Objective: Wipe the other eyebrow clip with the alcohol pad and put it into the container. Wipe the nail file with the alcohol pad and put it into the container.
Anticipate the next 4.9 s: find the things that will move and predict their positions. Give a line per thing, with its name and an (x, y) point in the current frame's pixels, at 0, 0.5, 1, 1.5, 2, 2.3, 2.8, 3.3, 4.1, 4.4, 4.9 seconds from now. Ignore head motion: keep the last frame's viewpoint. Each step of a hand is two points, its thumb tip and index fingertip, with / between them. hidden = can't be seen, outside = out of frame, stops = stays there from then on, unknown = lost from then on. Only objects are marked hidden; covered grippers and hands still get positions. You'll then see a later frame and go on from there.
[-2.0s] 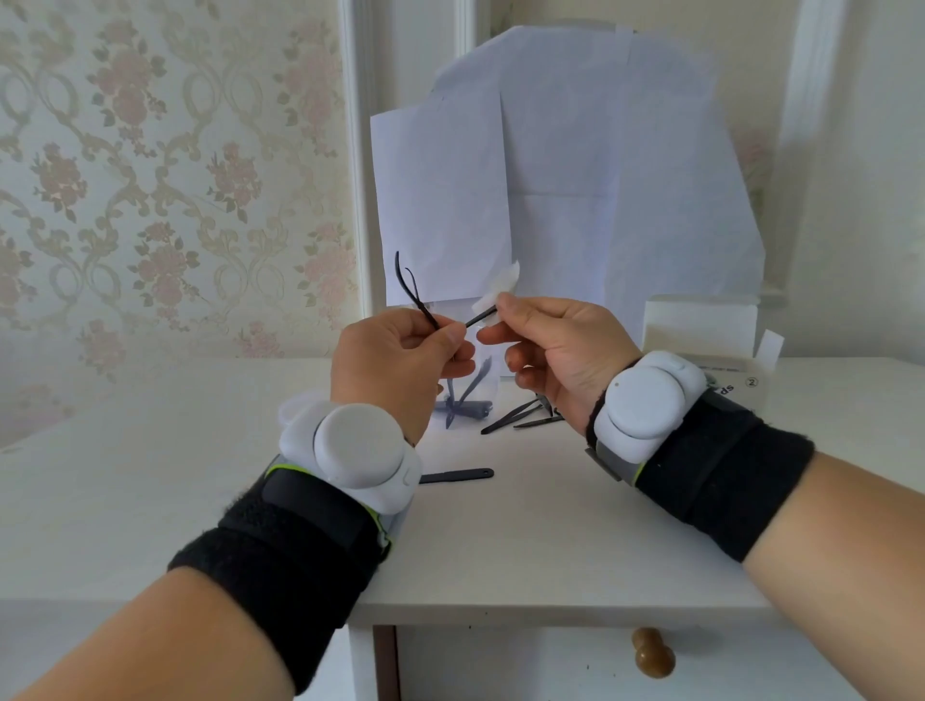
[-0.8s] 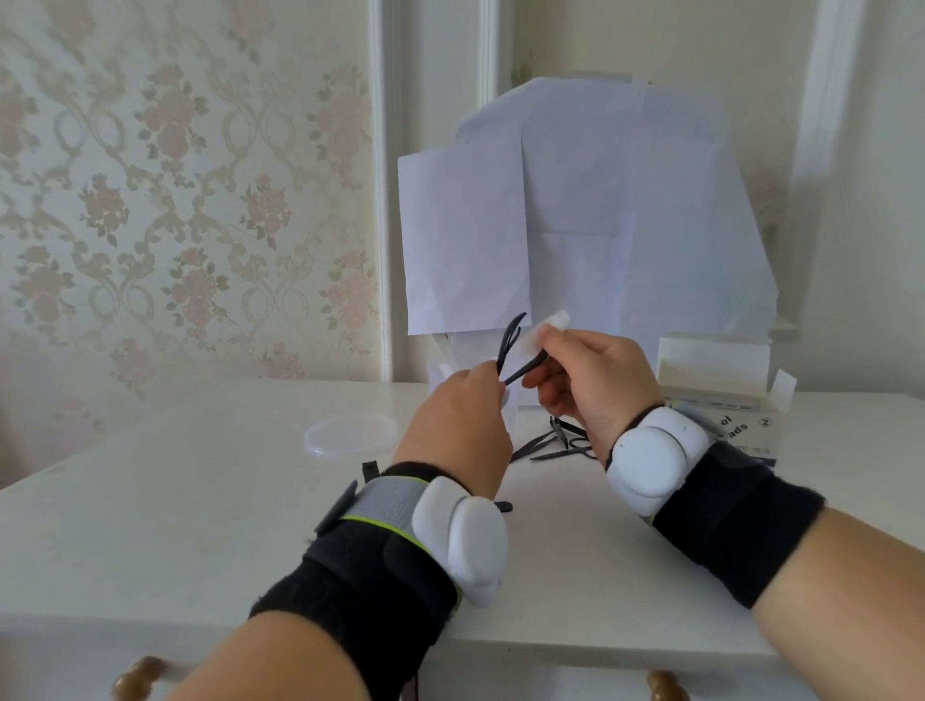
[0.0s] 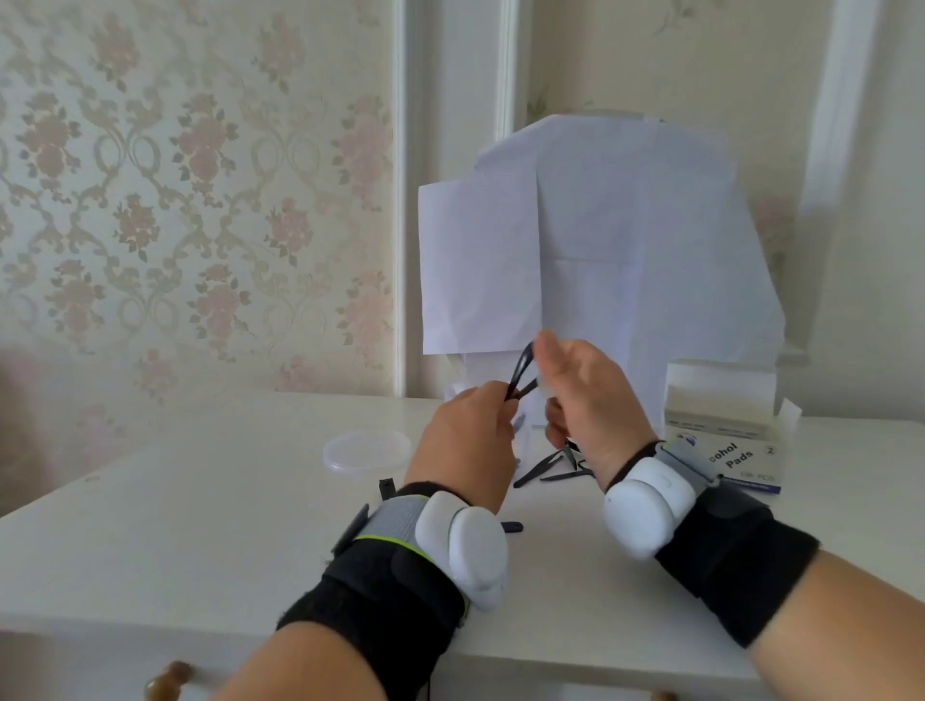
black eyebrow clip: (519, 379) (574, 361) (517, 414) (499, 452) (499, 452) (499, 452) (499, 452) (499, 452) hidden hidden hidden
white alcohol pad: (566, 362) (559, 371) (552, 380) (526, 432) (497, 492) (501, 489) (502, 485) (523, 398) (504, 373) (502, 361) (489, 373)
black nail file: (512, 528) (512, 528) (512, 528) (512, 528) (476, 543) (484, 527) (492, 516) (511, 419) (486, 388) (483, 383) (484, 413)
left hand: (495, 396)/(505, 415) (454, 374)/(466, 347) (491, 417)/(490, 407) (477, 406)/(476, 386) (421, 383)/(452, 369) (404, 386)/(433, 365) (411, 389)/(440, 369) (480, 364)/(481, 367) (479, 378)/(490, 394) (483, 374)/(491, 397) (503, 384)/(517, 421)
right hand: (536, 327)/(534, 373) (572, 322)/(594, 365) (507, 368)/(533, 359) (528, 429)/(528, 439) (475, 514)/(480, 513) (492, 505)/(503, 502) (501, 489)/(505, 497) (499, 398)/(506, 420) (515, 366)/(514, 370) (494, 371)/(500, 367) (499, 368)/(503, 371)

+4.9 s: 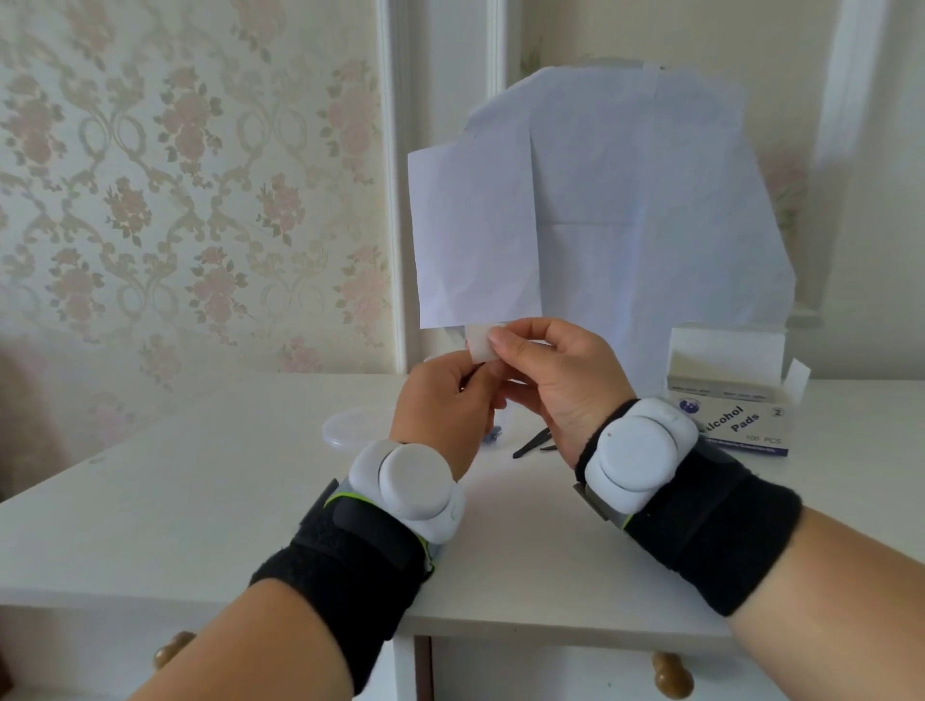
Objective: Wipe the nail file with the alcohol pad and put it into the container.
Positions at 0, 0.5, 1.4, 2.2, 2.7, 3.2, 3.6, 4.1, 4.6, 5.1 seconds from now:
white alcohol pad: (483, 343) (520, 319) (514, 323) (509, 331) (522, 327) (504, 342) (521, 334) (499, 344) (497, 340) (534, 312)
black nail file: (468, 376) (512, 353) (507, 354) (505, 347) (500, 346) (508, 351) (513, 352) (502, 344) (504, 332) (535, 309)
left hand: (497, 353)/(512, 390) (496, 363)/(520, 386) (493, 362)/(517, 393) (491, 360)/(512, 386) (486, 357)/(508, 384) (492, 362)/(506, 399) (497, 362)/(517, 391) (491, 356)/(505, 402) (493, 360)/(513, 392) (477, 330)/(488, 358)
right hand: (492, 336)/(497, 340) (535, 314)/(517, 321) (531, 314)/(516, 320) (525, 322)/(515, 325) (526, 326)/(523, 332) (509, 323)/(492, 348) (535, 310)/(513, 340) (506, 332)/(487, 346) (497, 334)/(493, 351) (532, 313)/(519, 331)

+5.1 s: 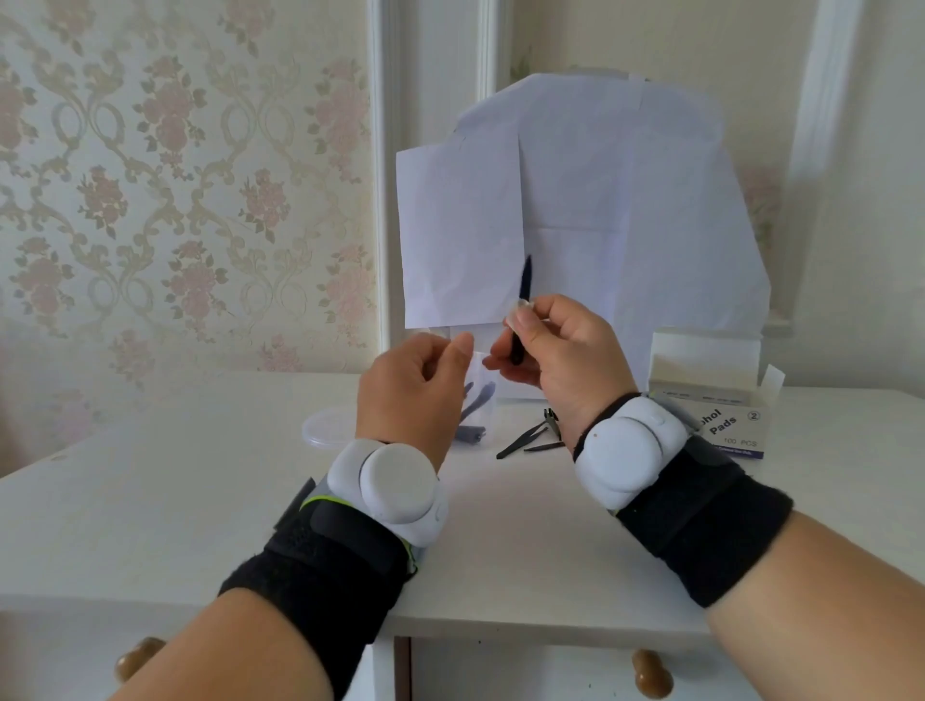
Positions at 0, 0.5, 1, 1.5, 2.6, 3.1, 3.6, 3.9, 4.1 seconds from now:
white alcohol pad: (520, 312) (486, 340) (523, 317) (497, 328) (494, 337) (484, 340) (502, 331) (512, 329) (525, 323)
black nail file: (522, 309) (456, 347) (503, 366) (485, 345) (492, 355) (495, 345) (492, 357) (502, 362) (510, 358)
left hand: (464, 328)/(474, 357) (431, 329)/(447, 341) (477, 376)/(484, 390) (467, 363)/(472, 378) (474, 368)/(478, 383) (474, 361)/(476, 376) (475, 367)/(485, 383) (475, 372)/(500, 376) (478, 370)/(497, 378)
right hand: (518, 313)/(505, 331) (494, 333)/(476, 341) (524, 314)/(512, 322) (496, 327)/(486, 337) (491, 338)/(475, 340) (482, 338)/(461, 345) (500, 327)/(480, 335) (517, 323)/(498, 328) (527, 320)/(512, 325)

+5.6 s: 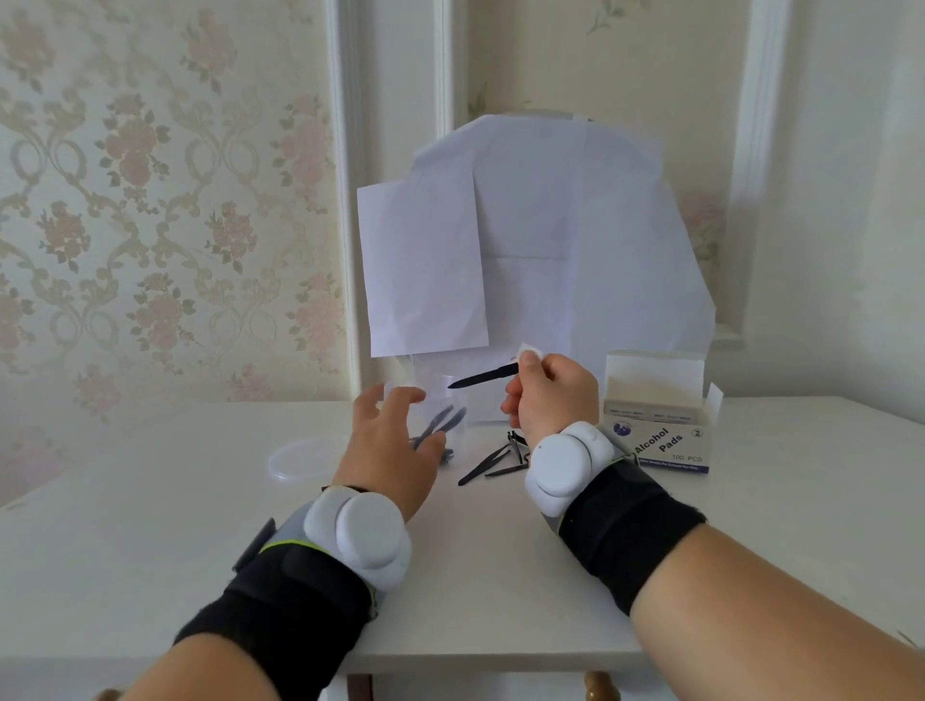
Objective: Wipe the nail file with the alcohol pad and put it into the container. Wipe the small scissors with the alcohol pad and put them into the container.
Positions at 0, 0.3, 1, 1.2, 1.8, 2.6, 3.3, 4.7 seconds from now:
white alcohol pad: (529, 354) (499, 352) (521, 354) (515, 372) (506, 380) (500, 387) (529, 388) (534, 349)
black nail file: (488, 376) (468, 383) (463, 408) (463, 408) (463, 408) (463, 408) (463, 408) hidden
small black scissors: (509, 470) (509, 470) (509, 470) (509, 470) (509, 470) (509, 470) (509, 470) (483, 386)
left hand: (437, 427)/(426, 389) (431, 411)/(426, 394) (446, 410)/(449, 385) (483, 434)/(491, 438) (498, 479)/(499, 496) (485, 463)/(492, 462) (476, 462)/(481, 465) (468, 407)/(480, 422)
right hand: (532, 354)/(515, 383) (503, 350)/(490, 371) (524, 355)/(506, 372) (522, 368)/(503, 387) (514, 373)/(498, 399) (509, 383)/(496, 408) (536, 382)/(526, 413) (545, 340)/(522, 350)

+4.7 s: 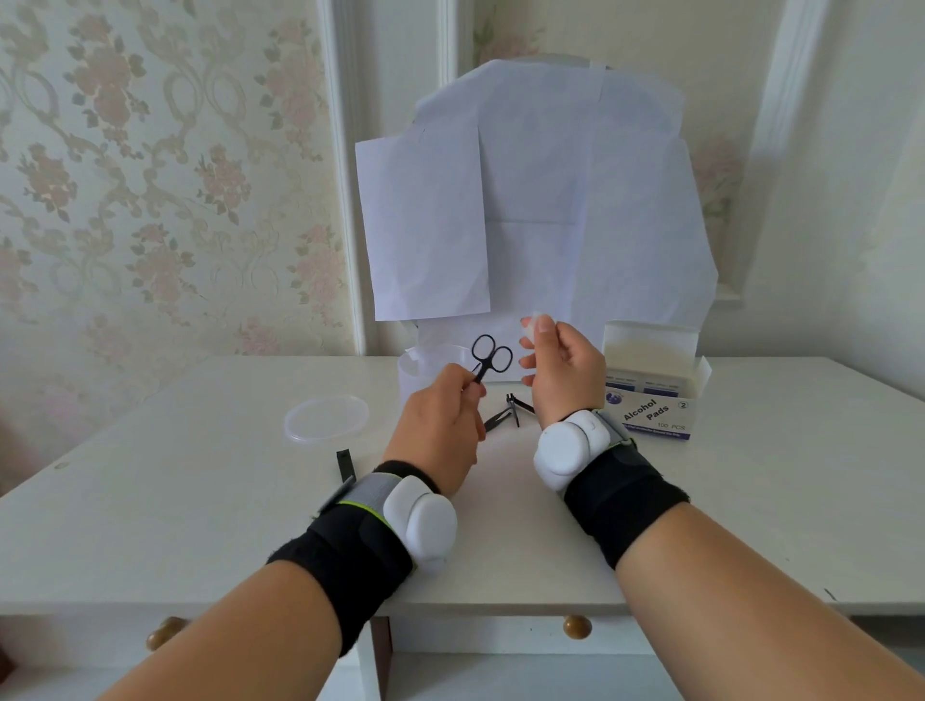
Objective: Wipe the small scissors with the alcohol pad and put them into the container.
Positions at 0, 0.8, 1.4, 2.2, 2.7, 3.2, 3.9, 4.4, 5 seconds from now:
white alcohol pad: (535, 325) (496, 342) (478, 365) (480, 353) (486, 345) (475, 347) (469, 359) (468, 361) (495, 346)
small black scissors: (484, 364) (476, 361) (465, 361) (451, 353) (465, 369) (472, 372) (476, 377) (478, 380) (491, 364)
left hand: (470, 383)/(480, 396) (460, 377)/(473, 392) (452, 350)/(456, 362) (446, 355)/(451, 390) (462, 361)/(460, 403) (472, 371)/(479, 401) (477, 370)/(486, 399) (476, 371)/(494, 382) (460, 357)/(476, 361)
right hand: (545, 317)/(523, 326) (506, 331)/(481, 346) (473, 349)/(466, 363) (487, 347)/(474, 363) (501, 333)/(476, 346) (485, 336)/(465, 347) (476, 349)/(467, 363) (474, 349)/(467, 364) (497, 336)/(482, 347)

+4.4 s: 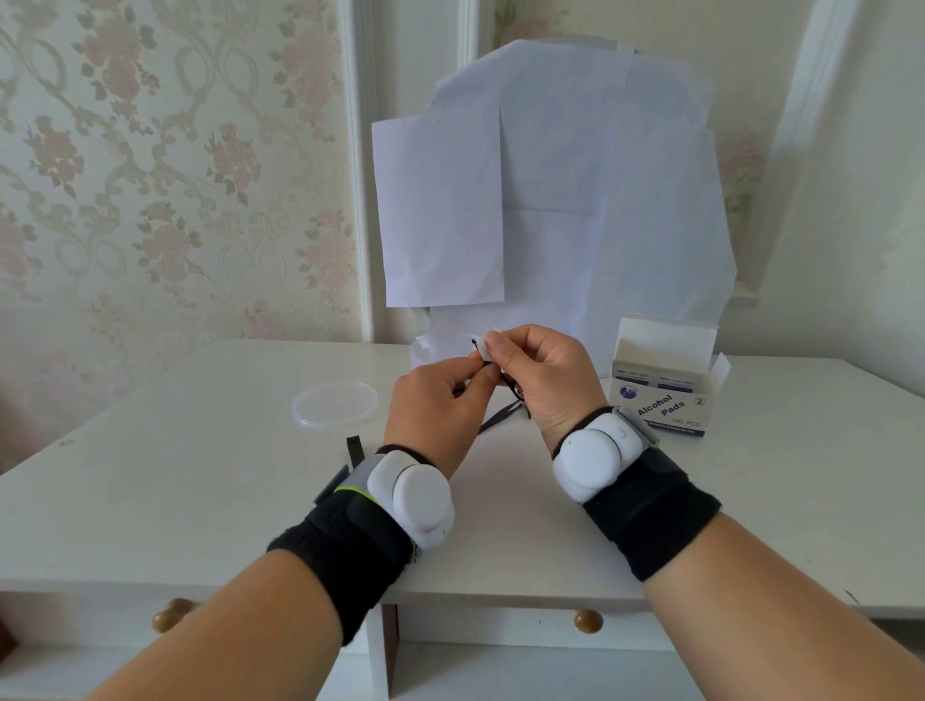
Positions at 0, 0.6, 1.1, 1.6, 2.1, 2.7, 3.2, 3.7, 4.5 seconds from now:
white alcohol pad: (484, 350) (513, 335) (518, 328) (514, 326) (510, 333) (514, 322) (495, 336) (482, 338) (496, 335)
small black scissors: (496, 369) (510, 353) (511, 346) (501, 342) (494, 346) (490, 356) (487, 358) (485, 361) (493, 357)
left hand: (493, 360)/(511, 372) (478, 345)/(494, 350) (473, 348)/(476, 334) (466, 325)/(503, 345) (496, 349)/(520, 356) (496, 354)/(488, 367) (482, 355)/(491, 368) (479, 357)/(489, 370) (478, 356)/(497, 369)
right hand: (490, 337)/(483, 353) (514, 325)/(500, 335) (522, 323)/(505, 329) (519, 314)/(498, 324) (501, 324)/(490, 329) (521, 315)/(497, 315) (496, 324)/(483, 314) (480, 334)/(475, 357) (499, 325)/(487, 338)

